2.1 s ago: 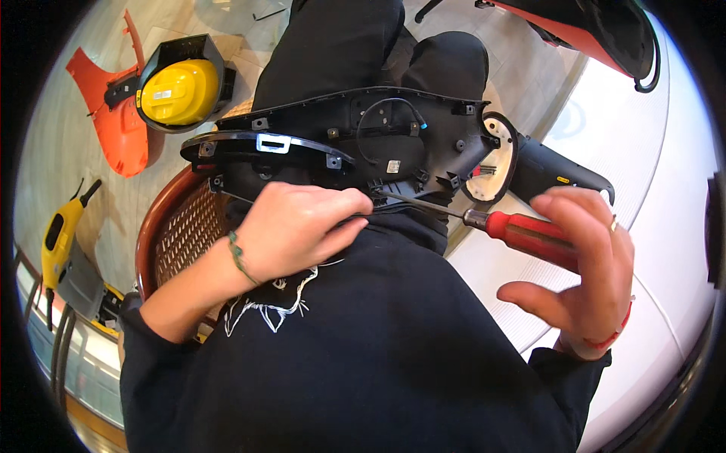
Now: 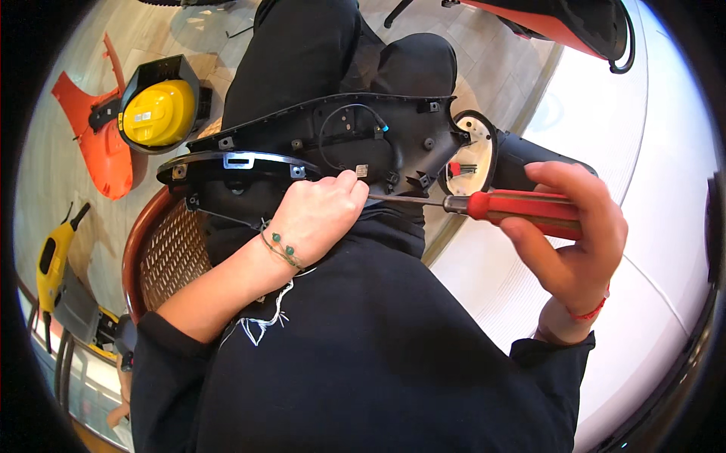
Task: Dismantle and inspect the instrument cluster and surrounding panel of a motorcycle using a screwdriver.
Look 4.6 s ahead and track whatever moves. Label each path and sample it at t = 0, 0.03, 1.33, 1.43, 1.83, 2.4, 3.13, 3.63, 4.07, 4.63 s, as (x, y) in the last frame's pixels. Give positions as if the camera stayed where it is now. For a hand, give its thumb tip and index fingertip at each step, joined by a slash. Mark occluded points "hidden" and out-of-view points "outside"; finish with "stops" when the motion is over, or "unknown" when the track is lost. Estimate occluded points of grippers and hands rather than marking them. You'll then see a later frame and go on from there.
red-handled screwdriver: (476, 205) (480, 205) (483, 181) (479, 185) (463, 183) (404, 171) (345, 163) (387, 166) (371, 174) (340, 168)
left hand: (346, 203)/(349, 198) (348, 203)/(350, 198) (293, 248)/(298, 256) (291, 239)/(298, 247) (278, 218)/(288, 222) (264, 204)/(283, 204) (263, 205)/(274, 205) (259, 227)/(277, 227) (271, 236)/(279, 236) (275, 234)/(281, 233)
right hand: (504, 228)/(535, 170) (511, 226)/(545, 169) (506, 190)/(532, 181) (491, 188)/(519, 179) (447, 176)/(474, 175) (337, 180)/(356, 181) (321, 166)/(331, 141) (371, 168)/(387, 145) (352, 171)/(364, 141) (333, 181)/(330, 152)

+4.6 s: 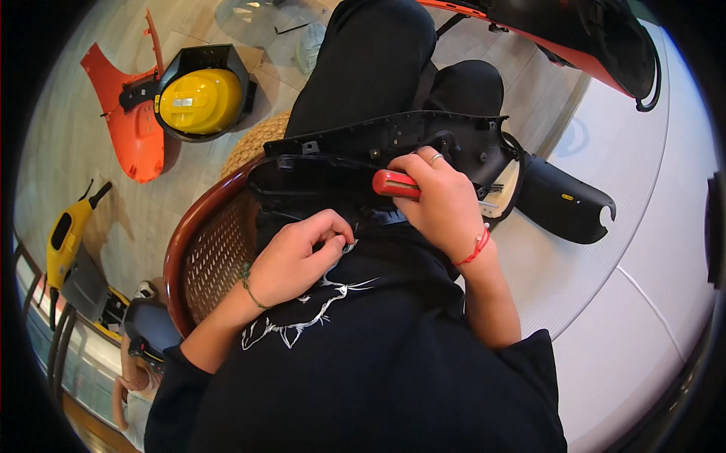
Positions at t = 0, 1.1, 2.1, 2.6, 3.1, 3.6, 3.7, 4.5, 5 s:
red-handled screwdriver: (406, 186) (549, 187) (466, 230) (585, 241) (509, 232) (514, 250) (516, 247) (498, 226) (483, 215)
glossy oval tinted display cover: (323, 179) (506, 147) (387, 269) (392, 244) (274, 112) (290, 123) (294, 124) (318, 118) (325, 116)
left hand: (342, 241)/(346, 241) (344, 242)/(345, 245) (357, 285)/(350, 263) (329, 267)/(338, 242) (247, 169)/(247, 146) (265, 170)/(266, 148) (267, 171)/(267, 148) (282, 173)/(273, 147) (282, 164)/(280, 146)
right hand: (397, 196)/(399, 170) (524, 188)/(527, 180) (451, 237)/(445, 208) (636, 237)/(615, 208) (537, 262)/(544, 244) (529, 276)/(531, 253) (534, 271)/(538, 250) (510, 238)/(513, 230) (478, 216)/(490, 218)

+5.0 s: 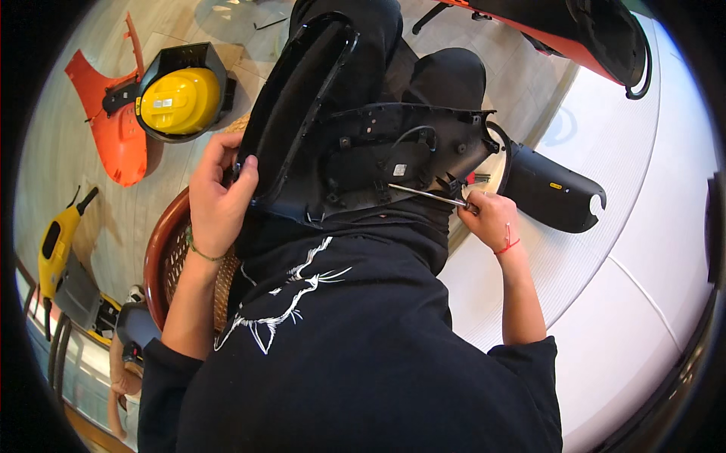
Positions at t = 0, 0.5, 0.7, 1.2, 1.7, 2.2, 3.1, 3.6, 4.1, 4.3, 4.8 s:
red-handled screwdriver: (467, 206) (464, 220) (481, 234) (411, 154) (519, 186) (555, 197) (529, 181) (521, 180) (507, 184) (524, 183) (516, 215)
glossy oval tinted display cover: (295, 108) (296, 107) (297, 110) (297, 110) (290, 112) (325, 151) (332, 161) (329, 141) (336, 148) stops
black instrument cluster with cable: (378, 166) (378, 166) (378, 166) (374, 172) (435, 188) (481, 184) (458, 177) (454, 180) (435, 186) (447, 202) (414, 251)
left hand: (252, 158)/(250, 140) (256, 155)/(257, 139) (255, 156)/(257, 140) (257, 155)/(257, 140) (254, 154)/(255, 139) (274, 183)/(279, 152) (271, 177)/(272, 153) (267, 161)/(259, 142) (277, 167)/(265, 147) (258, 158)/(255, 145) (373, 227)/(407, 250)
right hand: (462, 207)/(474, 209) (460, 219)/(471, 222) (468, 231)/(482, 237) (390, 157)/(388, 151) (500, 172)/(480, 166) (551, 179)/(536, 169) (512, 165)/(495, 159) (504, 164)/(486, 159) (486, 169)/(470, 167) (519, 175)/(499, 182) (521, 255)/(495, 268)

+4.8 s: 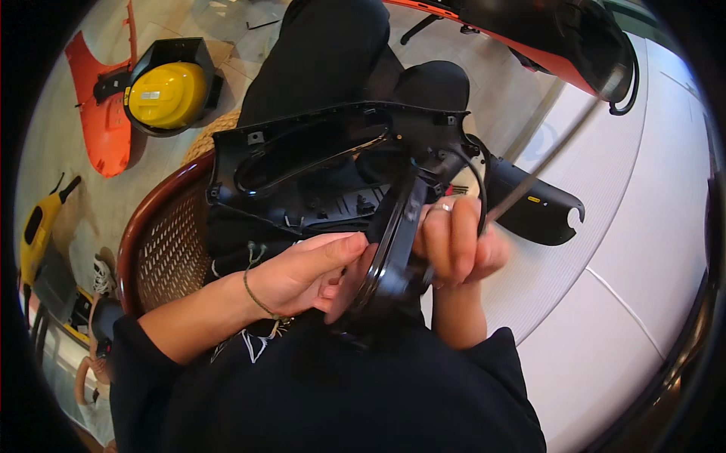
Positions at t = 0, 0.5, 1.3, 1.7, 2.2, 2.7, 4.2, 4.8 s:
red-handled screwdriver: (490, 217) (459, 225) (449, 206) (438, 203) (455, 219) (469, 218) (437, 234) (469, 229)
black instrument cluster with cable: (386, 251) (364, 235) (398, 224) (394, 228) (390, 214) (389, 232) (365, 274) (393, 253)
left hand: (346, 228)/(380, 254) (331, 272)/(325, 257) (317, 241)/(344, 240) (322, 265)/(345, 262) (321, 255)/(340, 244) (320, 250)/(340, 242) (311, 298)/(340, 301) (307, 287)/(341, 280)
right hand: (494, 258)/(468, 270) (434, 229)/(424, 224) (432, 222)/(430, 191) (431, 216)/(418, 180) (415, 250)/(435, 219) (412, 262)/(432, 228) (430, 261)/(406, 228) (434, 276)/(438, 212)

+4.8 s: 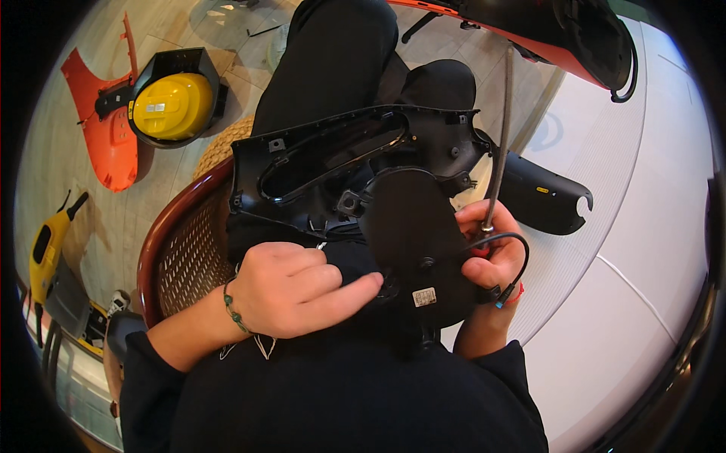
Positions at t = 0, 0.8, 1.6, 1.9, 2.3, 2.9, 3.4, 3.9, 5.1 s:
red-handled screwdriver: (487, 224) (459, 242) (502, 211) (471, 222) (433, 164) (534, 263) (516, 309) (490, 304) (405, 184)
black instrument cluster with cable: (417, 251) (378, 276) (337, 187) (289, 121) (316, 158) (290, 175) (315, 231) (314, 240) (346, 293)
left hand: (335, 289)/(369, 280) (362, 295)/(372, 253) (297, 197)/(308, 198) (226, 135)/(230, 176) (241, 152)/(266, 178) (296, 213)/(295, 165) (313, 237)/(330, 178) (310, 213)/(333, 185) (307, 275)/(350, 263)
right hand: (456, 271)/(457, 210) (422, 296)/(423, 240) (469, 234)/(471, 190) (448, 240)/(441, 201) (392, 191)/(400, 142) (510, 274)/(514, 230) (528, 334)/(524, 315) (514, 328)/(500, 309) (382, 318)/(364, 214)

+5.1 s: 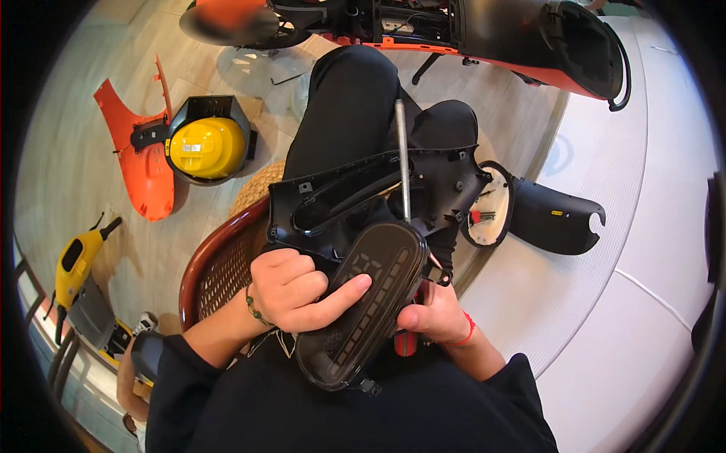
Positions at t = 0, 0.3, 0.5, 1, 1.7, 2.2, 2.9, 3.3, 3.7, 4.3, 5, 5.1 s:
red-handled screwdriver: (407, 213) (400, 206) (407, 212) (408, 189) (417, 186) (421, 242) (488, 287) (436, 261) (433, 254) (434, 244) (405, 261) (405, 261)
black instrument cluster with cable: (363, 304) (365, 299) (367, 301) (368, 283) (371, 277) (386, 243) (379, 287) (374, 282) (372, 278) (338, 241) (322, 263) (324, 263)
left hand: (331, 291)/(366, 278) (337, 286)/(363, 273) (339, 275)/(362, 268) (333, 254)/(365, 244) (335, 254)/(366, 241) (369, 306)/(371, 229) (355, 304)/(382, 247) (352, 285)/(373, 248) (359, 280)/(370, 245) (299, 242)/(328, 211) (284, 232)/(326, 223) (285, 232)/(328, 224)
right hand: (391, 320)/(378, 240) (387, 326)/(354, 246) (383, 323)/(358, 249) (393, 302)/(359, 236) (386, 302)/(369, 225) (359, 280)/(399, 218) (425, 307)/(436, 267) (399, 300)/(392, 256) (403, 297)/(391, 251) (399, 279)/(394, 238) (367, 308)/(367, 268) (367, 308)/(367, 268)

